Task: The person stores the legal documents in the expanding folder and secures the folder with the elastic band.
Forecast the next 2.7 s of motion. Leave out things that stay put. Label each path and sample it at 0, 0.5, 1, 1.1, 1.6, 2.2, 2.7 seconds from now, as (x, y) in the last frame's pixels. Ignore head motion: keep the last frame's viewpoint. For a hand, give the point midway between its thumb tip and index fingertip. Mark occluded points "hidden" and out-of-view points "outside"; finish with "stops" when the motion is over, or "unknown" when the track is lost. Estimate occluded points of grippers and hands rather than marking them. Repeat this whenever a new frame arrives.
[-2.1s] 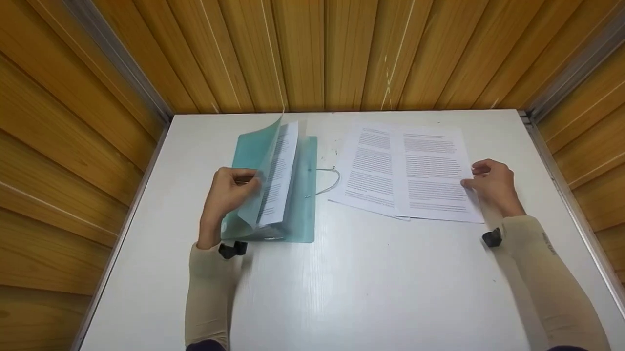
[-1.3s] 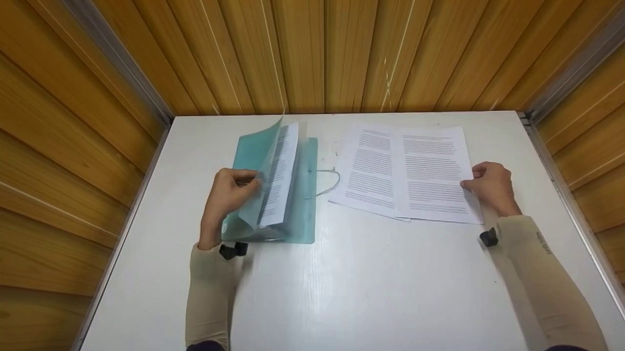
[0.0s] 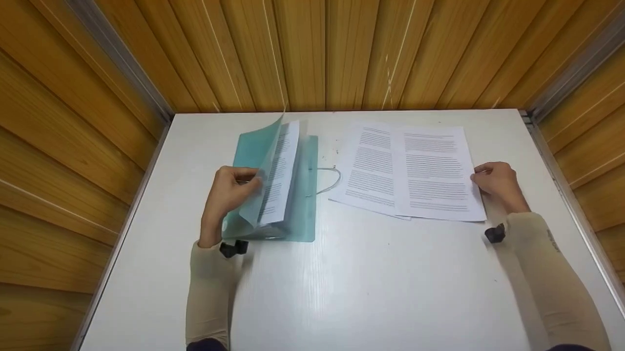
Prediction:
printed white document: (437, 173) (437, 173) (438, 169) (438, 169) (436, 166) (433, 164) (429, 162)

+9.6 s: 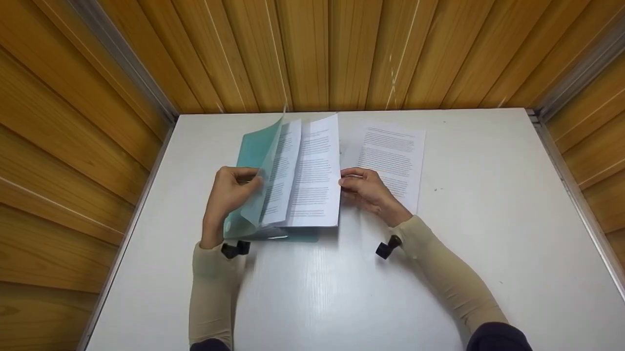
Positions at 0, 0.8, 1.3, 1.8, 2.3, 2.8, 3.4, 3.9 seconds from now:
right hand: (343, 182) (333, 185) (326, 184) (328, 183) (321, 182) (313, 181) stops

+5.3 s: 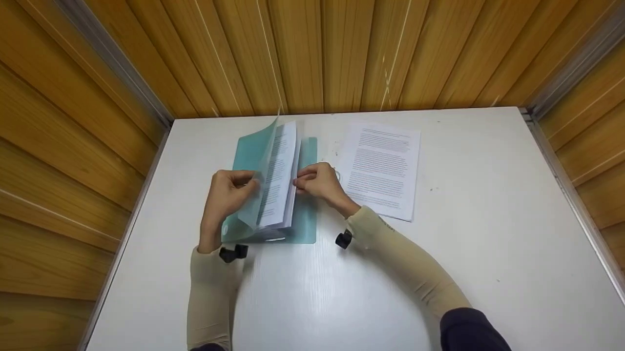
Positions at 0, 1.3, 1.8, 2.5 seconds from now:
right hand: (300, 184) (323, 176) (338, 172) (363, 167)

